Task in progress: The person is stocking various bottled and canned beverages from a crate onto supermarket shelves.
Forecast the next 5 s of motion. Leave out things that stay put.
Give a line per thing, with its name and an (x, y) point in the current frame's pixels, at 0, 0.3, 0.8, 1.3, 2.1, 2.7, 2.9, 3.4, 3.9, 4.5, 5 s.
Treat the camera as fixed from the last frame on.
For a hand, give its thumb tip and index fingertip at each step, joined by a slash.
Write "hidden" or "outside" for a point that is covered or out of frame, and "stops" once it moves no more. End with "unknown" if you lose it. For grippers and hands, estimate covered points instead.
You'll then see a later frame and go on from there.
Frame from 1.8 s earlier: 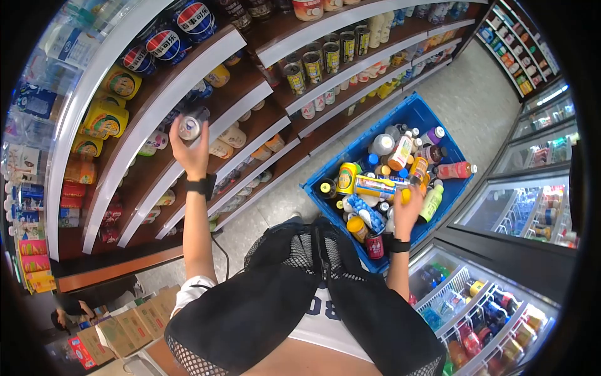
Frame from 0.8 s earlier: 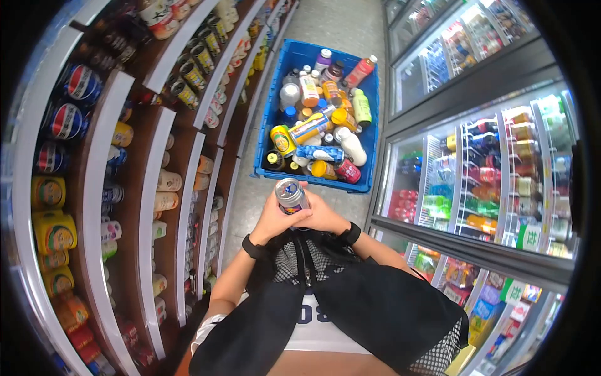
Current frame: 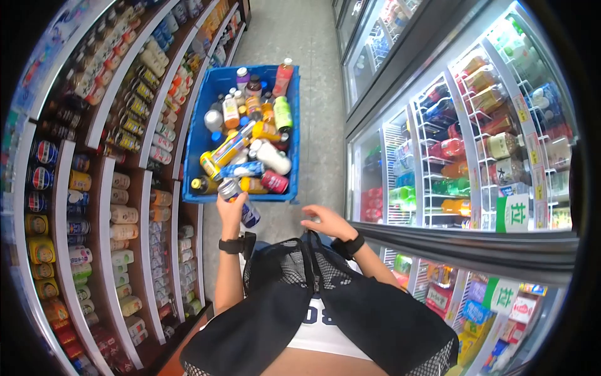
tall silver and blue can: (239, 203) (267, 192) (247, 162) (238, 152) (252, 115) (250, 118) (250, 118) hidden hidden hidden hidden
black smartphone: hidden hidden hidden hidden hidden hidden hidden hidden (236, 2) outside outside
left hand: (245, 190)/(236, 183) (276, 180)/(268, 173) (256, 146)/(235, 147) (251, 147)/(233, 154) (259, 99)/(247, 106) (271, 57)/(264, 61) (262, 45)/(257, 48) (233, 6)/(228, 9) outside outside outside
right hand: (304, 221)/(305, 208) (359, 195)/(361, 193) (348, 180)/(350, 182) (362, 148)/(365, 150) (329, 84)/(331, 83) (335, 43)/(337, 46) (319, 25)/(320, 28) (269, 3)/(269, 6) outside/(241, 3) outside outside

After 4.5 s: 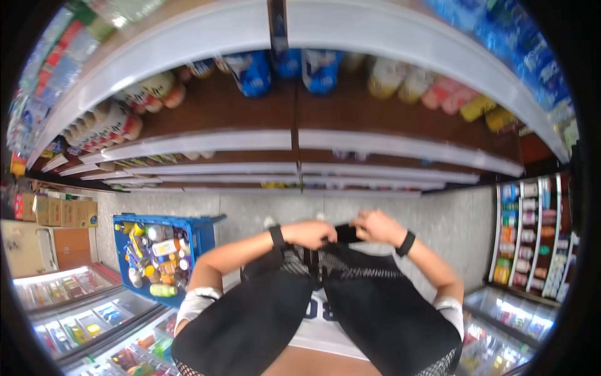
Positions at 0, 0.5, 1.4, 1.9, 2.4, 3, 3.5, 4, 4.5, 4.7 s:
black smartphone: (347, 233) (332, 249) (317, 257) hidden hidden hidden hidden hidden hidden hidden
left hand: (320, 242)/(328, 240) (298, 263)/(303, 261) (305, 255)/(291, 251) (308, 241)/(301, 237) (304, 240)/(299, 236) (322, 238)/(321, 232) (334, 241)/(332, 235) (322, 226)/(320, 223) (267, 138)/(257, 119) (267, 122)/(256, 110)
right hand: (359, 229)/(351, 222) (337, 250)/(332, 240) (326, 267)/(328, 260) (312, 258)/(315, 253) (308, 258)/(308, 249) (324, 239)/(322, 232) (337, 244)/(334, 241) (317, 248)/(313, 244) (287, 181)/(288, 175) (285, 127)/(287, 110)

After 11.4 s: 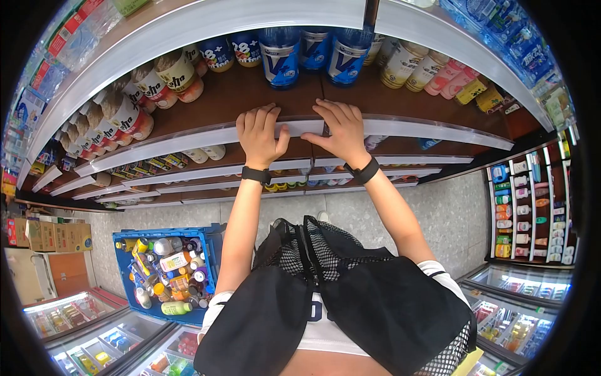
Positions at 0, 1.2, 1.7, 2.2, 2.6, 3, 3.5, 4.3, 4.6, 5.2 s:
blue sports drink bottle: (280, 58) (280, 58) (280, 58) (280, 58) (280, 58) (280, 58) (312, 56) (316, 129) (294, 240) (199, 292)

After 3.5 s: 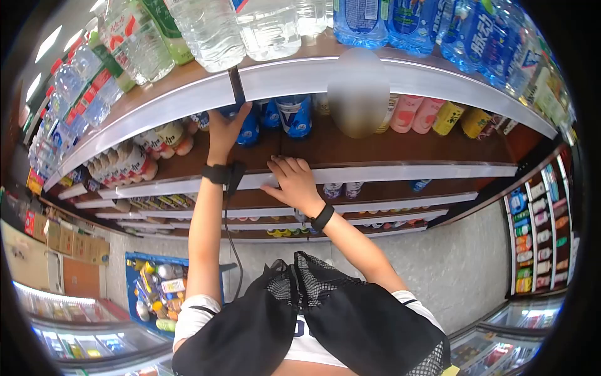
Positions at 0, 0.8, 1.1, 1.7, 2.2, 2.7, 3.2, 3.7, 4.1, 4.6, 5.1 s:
blue sports drink bottle: (242, 124) (233, 185) (208, 261) (178, 310) (166, 331) (178, 298) (189, 302) (179, 296) (185, 295) stops
milk tea bottle with white label: (358, 111) (358, 111) (358, 111) (358, 111) (358, 111) (358, 111) (358, 111) (358, 111) (358, 111) (358, 111) (344, 109)
left hand: (247, 105)/(220, 91) (258, 180)/(217, 161) (254, 241)/(210, 222) (189, 299)/(170, 293) (165, 322)/(158, 326) (188, 293)/(175, 280) (195, 296)/(185, 287) (194, 288)/(183, 283) (223, 266)/(214, 258) (265, 213)/(261, 203) (312, 265)/(309, 234)
right hand: (266, 187)/(272, 163) (275, 184)/(277, 166) (278, 190)/(278, 172) (218, 315)/(193, 291) (201, 333)/(197, 328) (198, 318)/(197, 311) (203, 310)/(203, 304) (214, 300)/(215, 294) (237, 262)/(236, 253) (302, 205)/(298, 194) (333, 120)/(359, 96)

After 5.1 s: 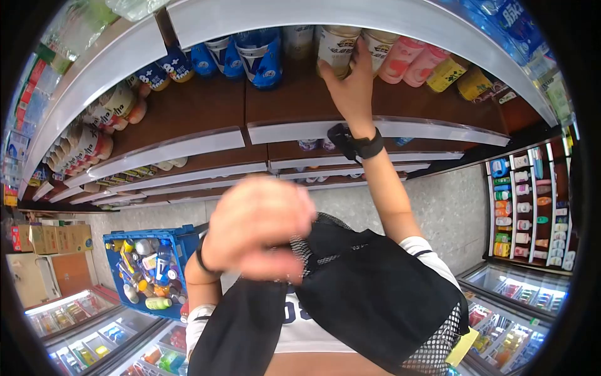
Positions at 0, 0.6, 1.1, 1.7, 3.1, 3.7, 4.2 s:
milk tea bottle with white label: (337, 50) (322, 51) (323, 56) (319, 55) (326, 57) stops
left hand: (302, 259)/(297, 220) outside outside (309, 289)/(328, 243) outside/(353, 375) outside outside/(348, 375)
right hand: (322, 61)/(357, 37) (309, 73)/(334, 51) (314, 84)/(337, 61) (311, 82)/(336, 61) (315, 85)/(339, 64) stops

